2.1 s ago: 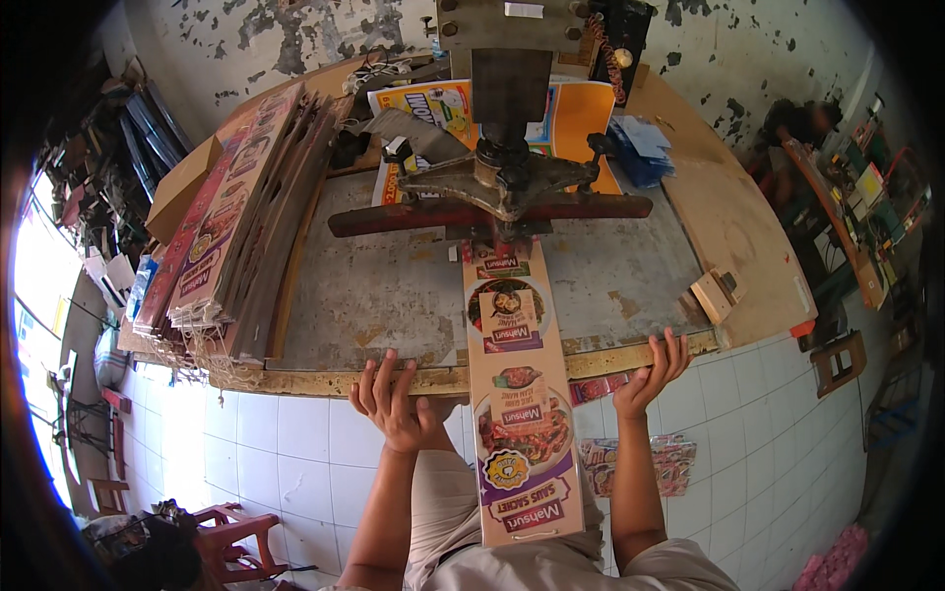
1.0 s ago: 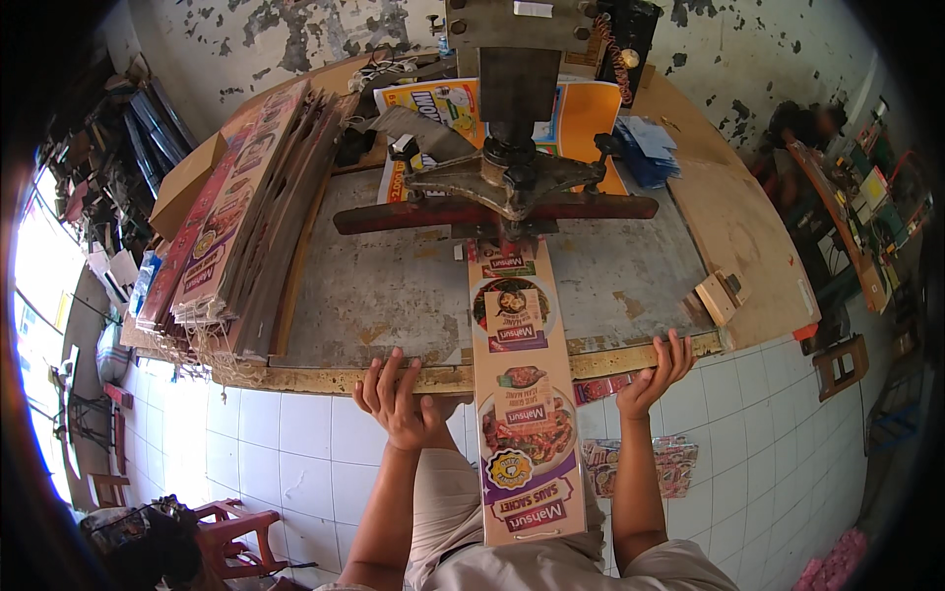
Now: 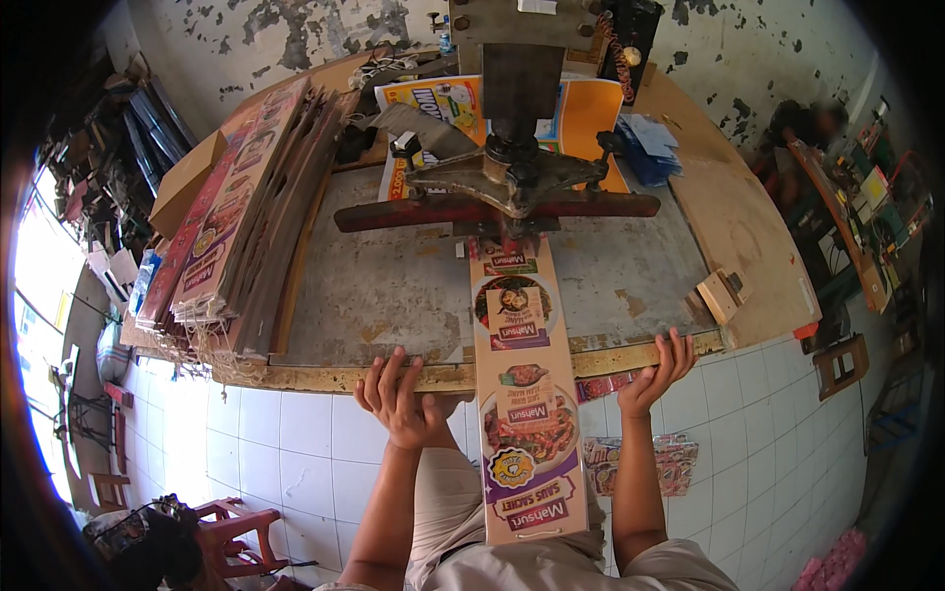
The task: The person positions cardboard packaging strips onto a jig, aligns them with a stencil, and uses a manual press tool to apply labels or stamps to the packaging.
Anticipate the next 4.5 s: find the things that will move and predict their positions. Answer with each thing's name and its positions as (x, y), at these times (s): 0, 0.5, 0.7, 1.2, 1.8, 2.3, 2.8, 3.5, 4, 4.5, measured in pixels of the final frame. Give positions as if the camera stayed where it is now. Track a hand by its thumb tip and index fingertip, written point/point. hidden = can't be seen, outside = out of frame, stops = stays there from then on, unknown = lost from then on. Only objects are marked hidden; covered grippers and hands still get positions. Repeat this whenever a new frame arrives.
printed Mahsuri cardboard strip: (523, 366) (523, 366) (523, 366) (523, 366) (523, 366) (523, 366) (523, 366) (526, 366) (523, 327) (519, 312)
left hand: (425, 394)/(414, 361) (426, 393)/(413, 360) (426, 393)/(414, 360) (426, 393)/(414, 360) (425, 393)/(414, 360) (426, 392)/(415, 359) (439, 389)/(420, 358) (503, 417)/(494, 374) (504, 366)/(490, 323) (498, 348)/(485, 307)

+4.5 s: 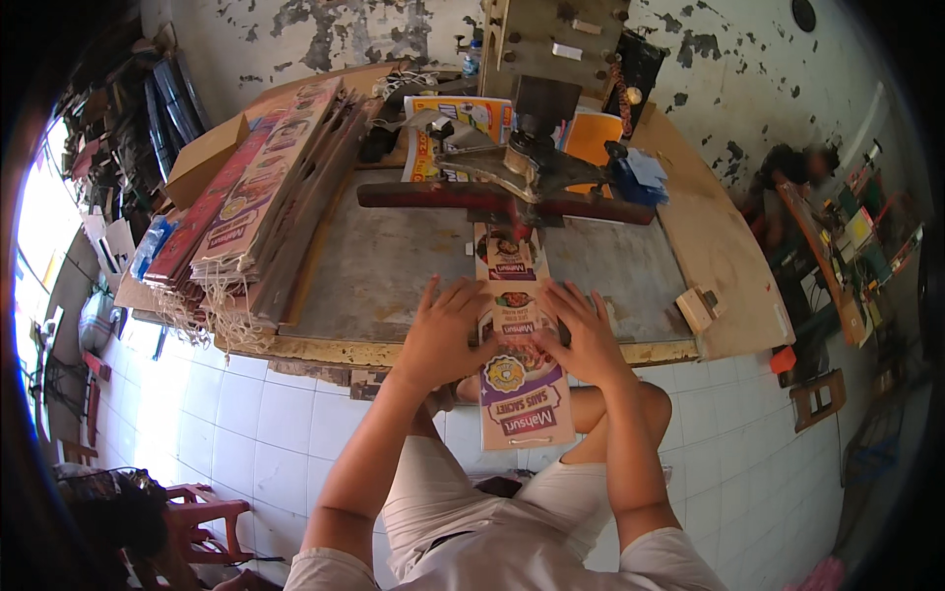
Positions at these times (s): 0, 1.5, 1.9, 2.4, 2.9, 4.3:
small wooden jig block: (697, 307) (697, 307) (697, 307) (697, 307) (697, 307) (544, 330)

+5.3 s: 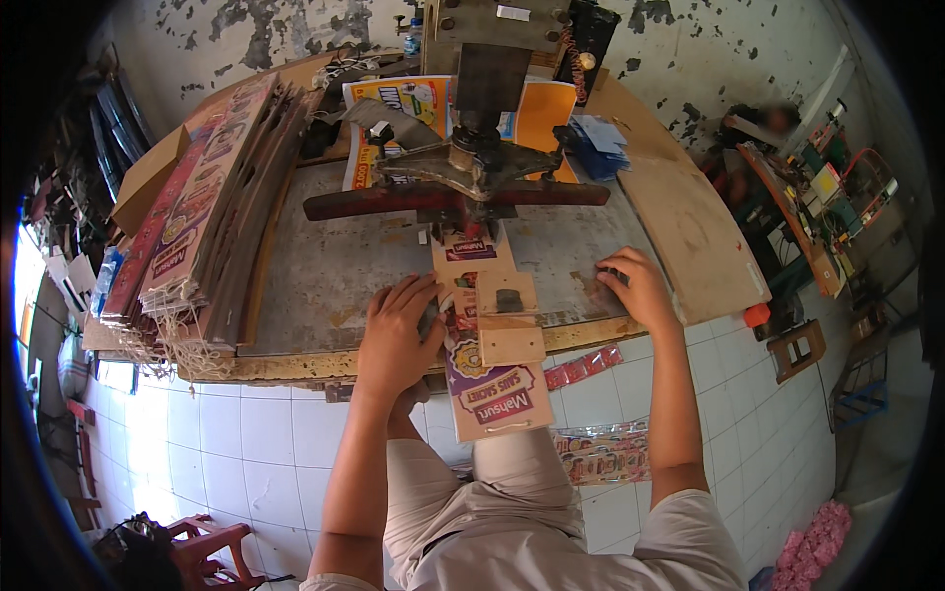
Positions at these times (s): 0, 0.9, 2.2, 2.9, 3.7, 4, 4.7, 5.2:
right hand: (601, 278)/(602, 267) (603, 271)/(602, 269) (526, 291)/(508, 245) (515, 322)/(510, 254) (548, 283)/(553, 252) (553, 288)/(557, 263) (551, 299)/(553, 277) (549, 300)/(551, 281)

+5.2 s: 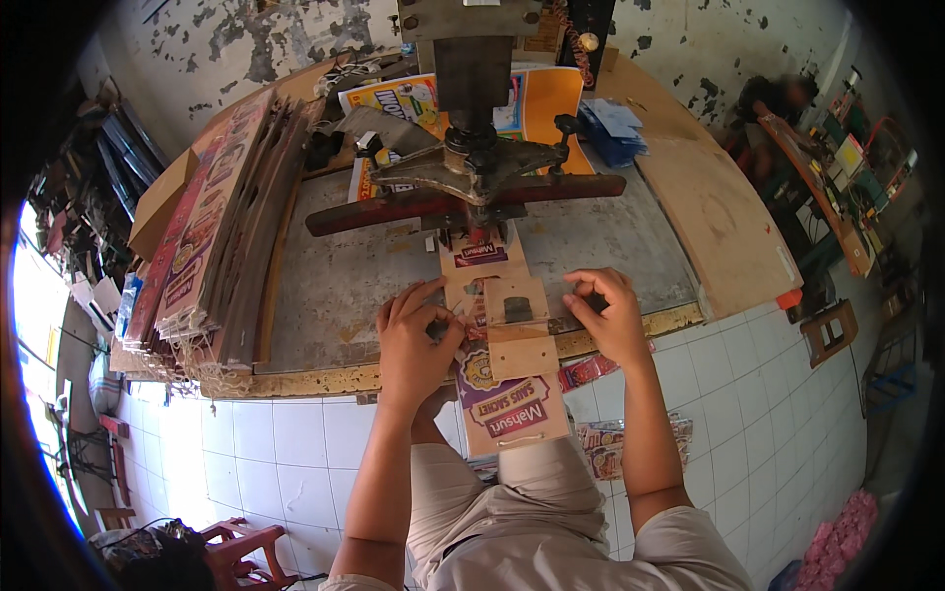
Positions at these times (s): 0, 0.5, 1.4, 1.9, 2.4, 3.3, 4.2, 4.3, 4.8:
small wooden jig block: (520, 327) (520, 327) (538, 318) (498, 315) (482, 258) stops
left hand: (455, 324)/(449, 325) (445, 313)/(435, 294) (458, 349)/(446, 291) (455, 351)/(444, 290) (462, 350)/(447, 293) (455, 359)/(448, 295) (446, 335)/(444, 294) (446, 333)/(444, 294) (449, 331)/(440, 286)
right hand: (566, 301)/(568, 281) (565, 328)/(569, 303) (544, 381)/(547, 347) (517, 368)/(513, 338) (495, 291)/(492, 267) (502, 293)/(491, 266) (525, 272)/(528, 248) (522, 276)/(524, 250) (522, 279)/(515, 250)

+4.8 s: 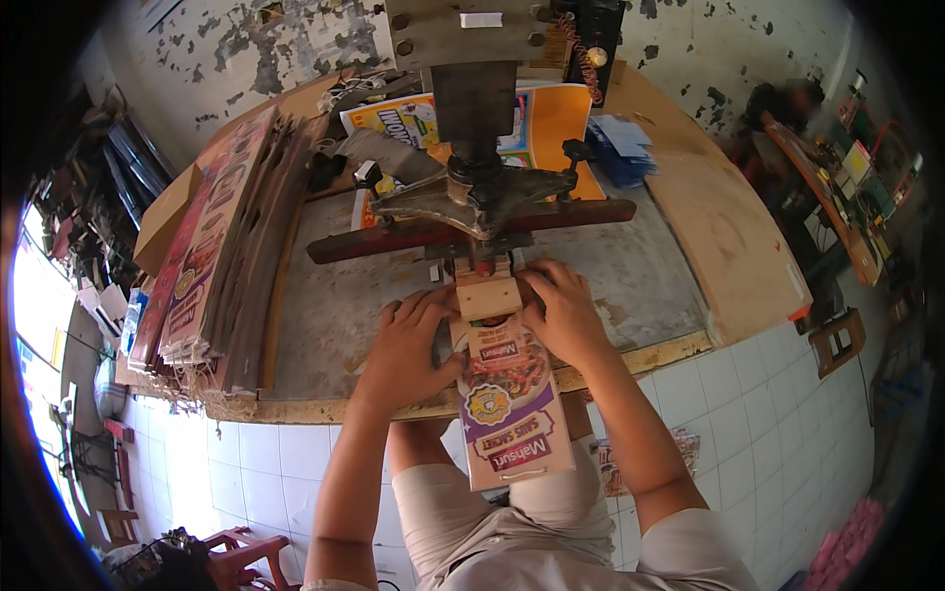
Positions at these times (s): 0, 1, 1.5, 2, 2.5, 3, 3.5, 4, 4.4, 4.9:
small wooden jig block: (487, 291) (493, 291) (496, 289) (496, 289) (495, 285) (494, 302) (662, 296) (679, 295) stops
left hand: (455, 360)/(446, 315) (461, 358)/(454, 303) (451, 334)/(445, 282) (452, 331)/(443, 279) (448, 331)/(438, 281) (422, 364)/(401, 327) (425, 408)/(404, 379) (425, 413)/(402, 384) (421, 418)/(400, 388) (421, 420)/(399, 392)
right hand: (530, 307)/(523, 276) (537, 304)/(530, 273) (539, 302)/(531, 270) (539, 304)/(532, 270) (538, 296)/(532, 267) (518, 328)/(516, 297) (663, 338)/(677, 320) (677, 331)/(692, 314) (605, 386)/(627, 354) unknown

